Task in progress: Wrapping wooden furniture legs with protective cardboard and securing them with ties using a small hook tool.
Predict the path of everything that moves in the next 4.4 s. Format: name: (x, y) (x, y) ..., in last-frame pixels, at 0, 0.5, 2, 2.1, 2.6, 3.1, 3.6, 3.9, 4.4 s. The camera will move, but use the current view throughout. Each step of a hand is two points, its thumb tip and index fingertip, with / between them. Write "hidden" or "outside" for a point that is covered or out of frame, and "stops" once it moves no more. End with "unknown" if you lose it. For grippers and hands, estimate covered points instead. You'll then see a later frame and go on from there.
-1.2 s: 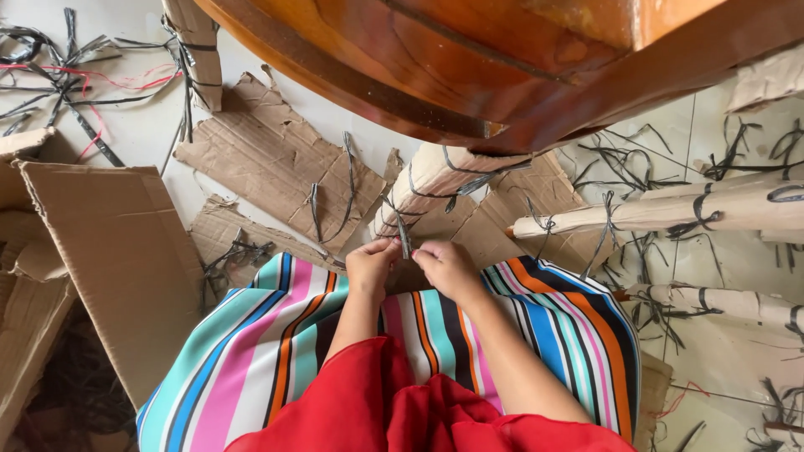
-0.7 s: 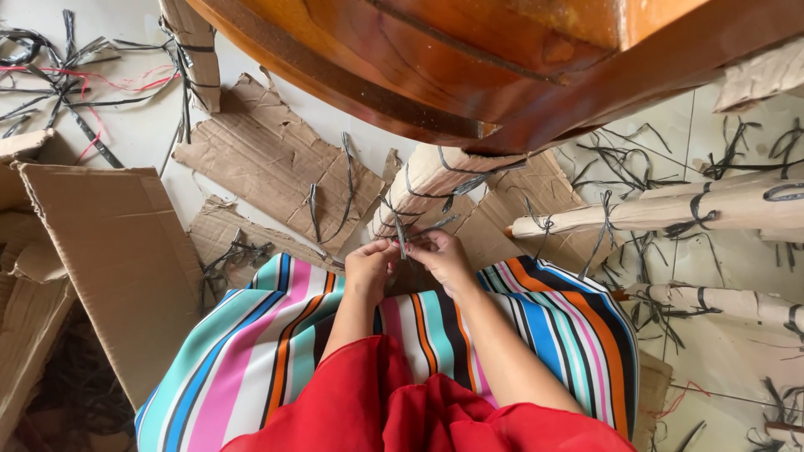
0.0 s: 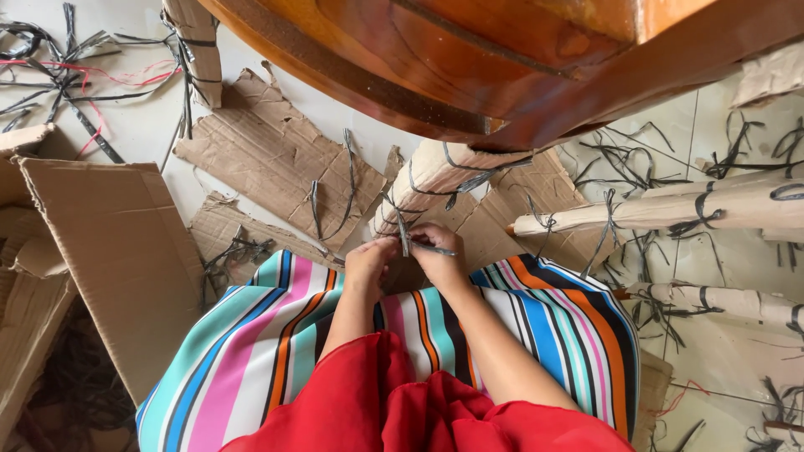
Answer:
dark gray plastic tie strip: (427, 247) (430, 235) (420, 255) (420, 255) (426, 256) (432, 237) (429, 233) (401, 254) (491, 222)
left hand: (396, 240)/(393, 239) (399, 243)/(397, 243) (388, 248)/(391, 237) (388, 247)/(394, 236) (396, 247)/(398, 241) (384, 247)/(383, 247) (360, 244)/(358, 225) (384, 276)/(384, 276) (430, 236)/(396, 191)
right hand: (404, 238)/(405, 229) (401, 237)/(403, 232) (408, 246)/(412, 238) (409, 244)/(413, 238) (406, 241)/(408, 233) (417, 229)/(423, 225) (421, 242)/(424, 230) (399, 265)/(404, 260) (491, 230)/(488, 224)

